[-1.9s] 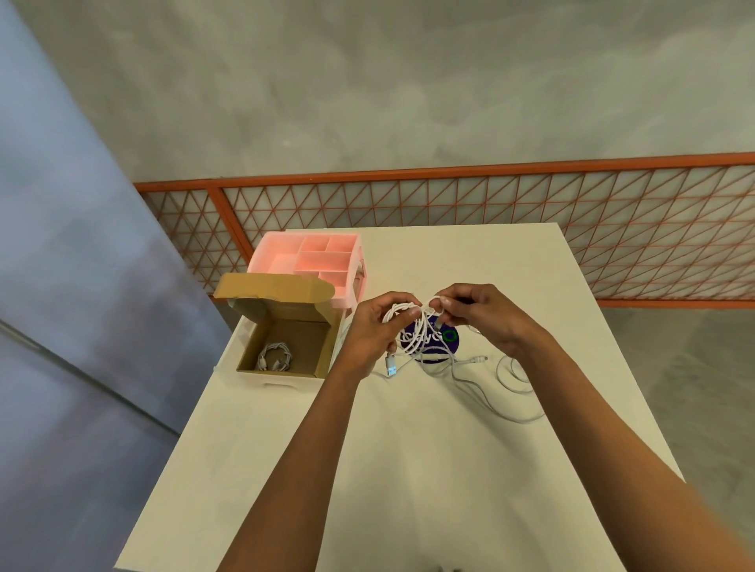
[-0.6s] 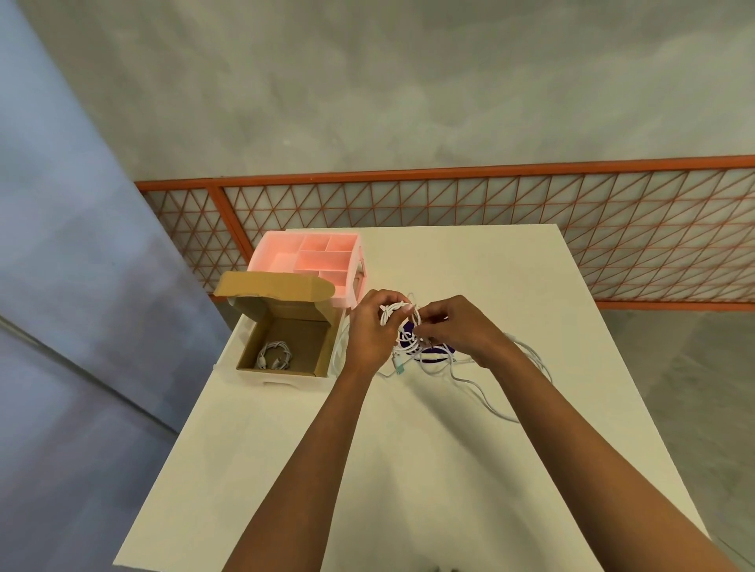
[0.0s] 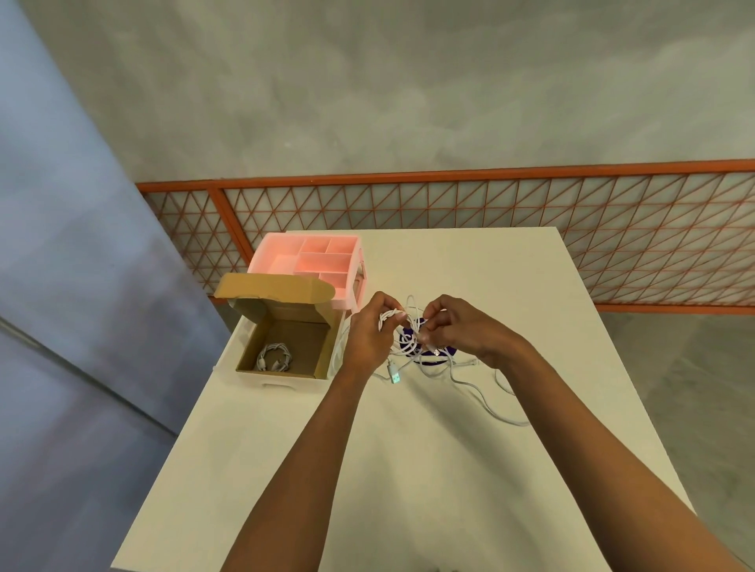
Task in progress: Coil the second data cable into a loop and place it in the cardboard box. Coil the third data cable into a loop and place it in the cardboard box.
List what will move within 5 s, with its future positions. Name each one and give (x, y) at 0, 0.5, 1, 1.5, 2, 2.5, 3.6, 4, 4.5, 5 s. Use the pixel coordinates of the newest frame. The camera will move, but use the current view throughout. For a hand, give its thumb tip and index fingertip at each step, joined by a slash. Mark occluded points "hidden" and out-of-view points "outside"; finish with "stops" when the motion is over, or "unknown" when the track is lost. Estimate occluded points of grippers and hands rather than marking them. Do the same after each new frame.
white data cable: (402, 331) (404, 329) (396, 335) (381, 347) (303, 352) (283, 332) (285, 338) stops
white data cable: (340, 347) (340, 347) (340, 347) (340, 347) (340, 347) (340, 347) (340, 347) (358, 314) (396, 299) (379, 300)
left hand: (401, 312)/(397, 313) (405, 311)/(402, 310) (406, 317)/(404, 314) (370, 351)/(364, 345) (290, 358)/(284, 355) (270, 343)/(272, 341) (350, 359)/(355, 355) (402, 396)/(396, 373) (391, 350)/(396, 359) (387, 306)/(418, 325)
right hand: (426, 341)/(424, 321) (431, 350)/(430, 332) (409, 347)/(411, 348) (393, 356)/(394, 356) (330, 357)/(317, 354) (292, 328)/(286, 334) (394, 349)/(387, 348) (423, 335)/(416, 332) (449, 262)/(432, 246) (422, 276)/(410, 260)

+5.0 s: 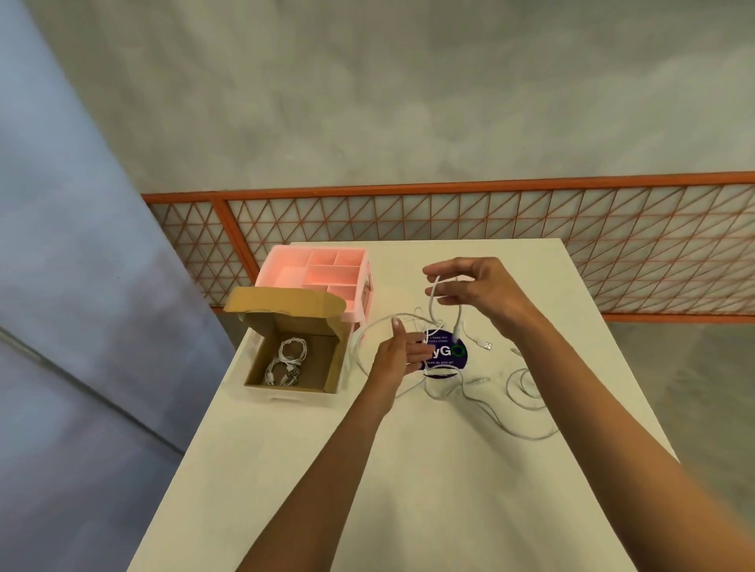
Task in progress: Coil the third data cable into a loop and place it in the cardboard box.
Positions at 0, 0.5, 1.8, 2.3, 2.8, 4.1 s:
white data cable: (399, 316) (392, 302) (418, 308) (390, 361) (410, 338) (417, 336)
left hand: (400, 320)/(430, 339) (416, 339)/(423, 331) (354, 312)/(384, 306) (385, 321)/(388, 301) (404, 329)/(437, 339) (397, 307)/(414, 297)
right hand: (437, 290)/(425, 275) (474, 325)/(456, 326) (459, 329)/(465, 337) (418, 373)/(419, 386) (420, 296)/(429, 315) (434, 350)/(428, 372)

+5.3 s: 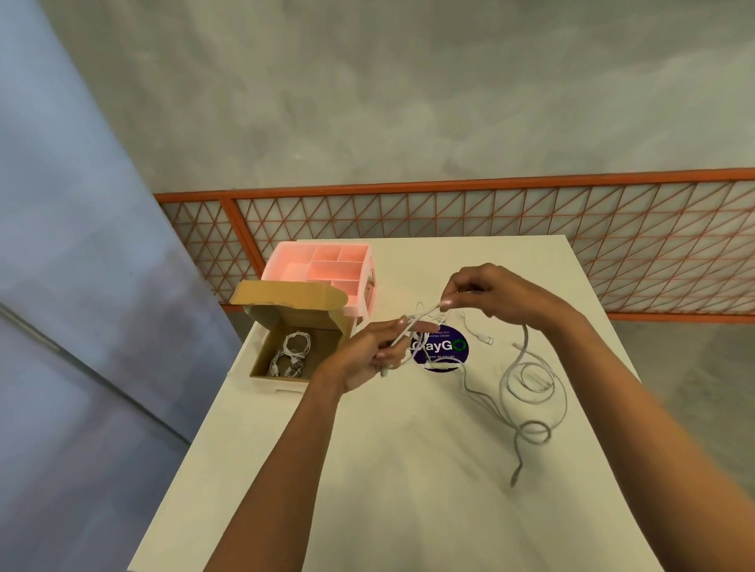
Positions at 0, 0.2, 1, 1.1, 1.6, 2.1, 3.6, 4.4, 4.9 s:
white data cable: (419, 321) (414, 328) (418, 320) (415, 319) (416, 328) (402, 303) (394, 325) (415, 332) (421, 321)
left hand: (408, 320)/(432, 329) (406, 312)/(425, 327) (401, 302)/(406, 319) (400, 303)/(406, 319) (406, 305)/(413, 320) (384, 281)/(414, 274) (405, 306)/(407, 287) (409, 313)/(431, 325) (402, 303)/(402, 323)
right hand: (441, 302)/(441, 310) (442, 301)/(441, 304) (417, 309)/(416, 322) (419, 303)/(416, 320) (422, 299)/(445, 313) (432, 300)/(420, 311) (402, 333)/(418, 365) (432, 276)/(430, 323) (433, 279)/(441, 318)

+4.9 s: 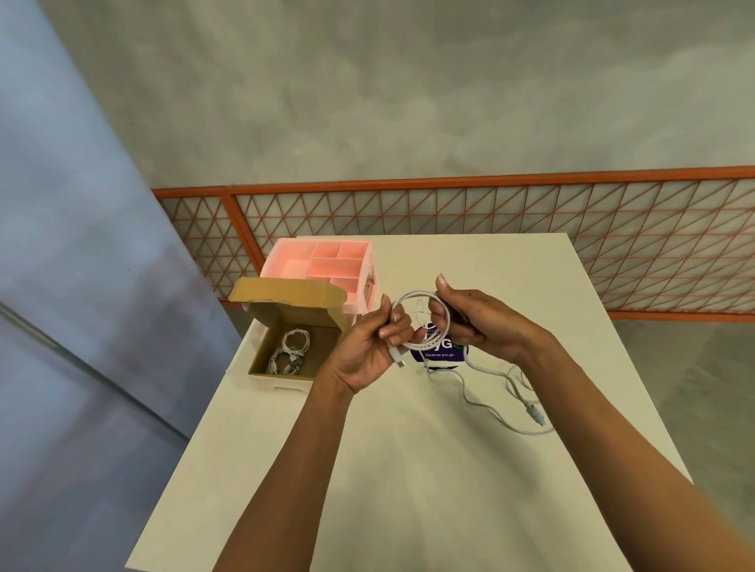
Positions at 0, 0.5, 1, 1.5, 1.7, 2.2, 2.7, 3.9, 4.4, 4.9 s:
white data cable: (421, 320) (418, 321) (393, 305) (416, 329) (414, 331) (409, 330) (412, 330) (409, 338) (402, 341) (408, 351)
left hand: (401, 301)/(402, 322) (393, 293)/(396, 317) (367, 277)/(369, 300) (396, 298)/(390, 324) (396, 298)/(391, 323) (395, 296)/(387, 326) (395, 298)/(392, 326) (390, 317)/(397, 335) (382, 311)/(375, 338) (396, 318)/(398, 338)
right hand: (434, 277)/(441, 316) (424, 284)/(429, 318) (443, 358)/(436, 370) (462, 275)/(451, 285) (448, 277)/(435, 285) (409, 314)/(405, 318) (424, 340)/(434, 313) (451, 261)/(441, 285) (412, 328)/(424, 325) (402, 335)/(408, 335)

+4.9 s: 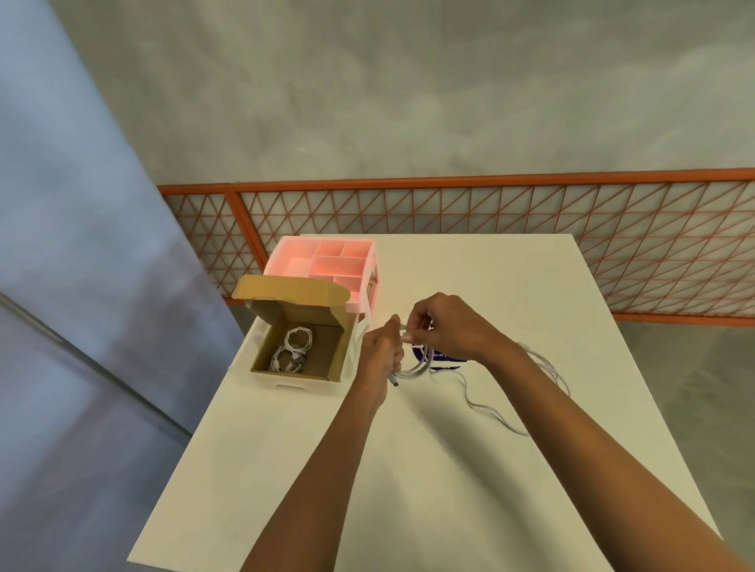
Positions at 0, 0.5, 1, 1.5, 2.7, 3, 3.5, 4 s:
white data cable: (410, 351) (417, 354) (409, 349) (390, 337) (398, 341) (396, 338) (389, 338) (388, 339)
left hand: (399, 318)/(400, 338) (418, 323)/(414, 341) (412, 319)/(416, 331) (383, 305)/(389, 313) (393, 312)/(400, 323) (394, 306)/(400, 317) (384, 306)/(387, 317) (387, 310)/(387, 321)
right hand: (405, 335)/(410, 335) (426, 308)/(426, 313) (443, 294)/(444, 307) (465, 304)/(444, 309) (411, 325)/(403, 335) (398, 343)/(395, 338) (419, 333)/(412, 335) (437, 284)/(432, 298)

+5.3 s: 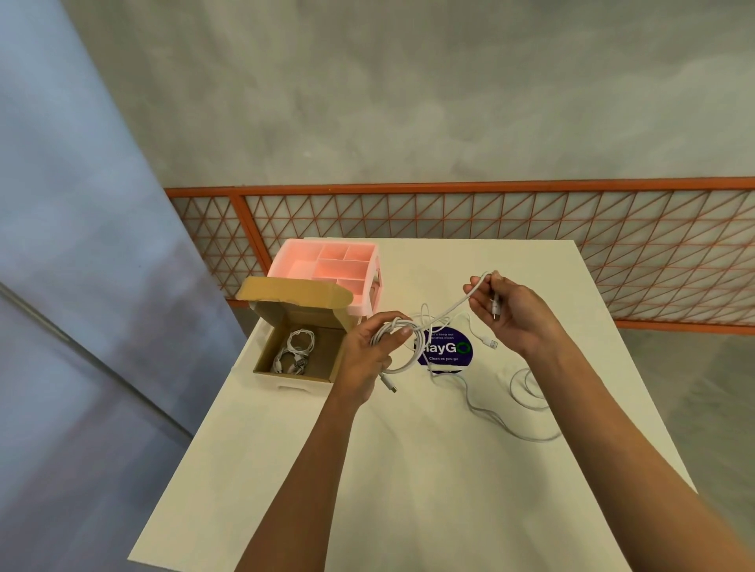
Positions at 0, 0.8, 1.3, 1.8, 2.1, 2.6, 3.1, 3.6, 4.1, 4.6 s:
white data cable: (403, 341) (404, 340) (402, 337) (392, 329) (387, 327) (372, 333) (381, 339) (376, 335) (395, 332) (405, 336)
left hand: (408, 331)/(407, 318) (411, 324)/(410, 318) (405, 321)/(403, 316) (392, 314)/(389, 310) (390, 309)/(387, 306) (374, 314)/(369, 313) (383, 323)/(382, 322) (376, 318)/(376, 316) (396, 325)/(403, 303) (418, 318)/(418, 308)
right hand: (492, 276)/(477, 278) (430, 322)/(440, 313) (414, 333)/(400, 334) (408, 341)/(413, 329) (422, 340)/(403, 347) (436, 364)/(429, 368) (428, 298)/(444, 325) (411, 313)/(423, 337) (468, 269)/(469, 290) (478, 283)/(471, 296)

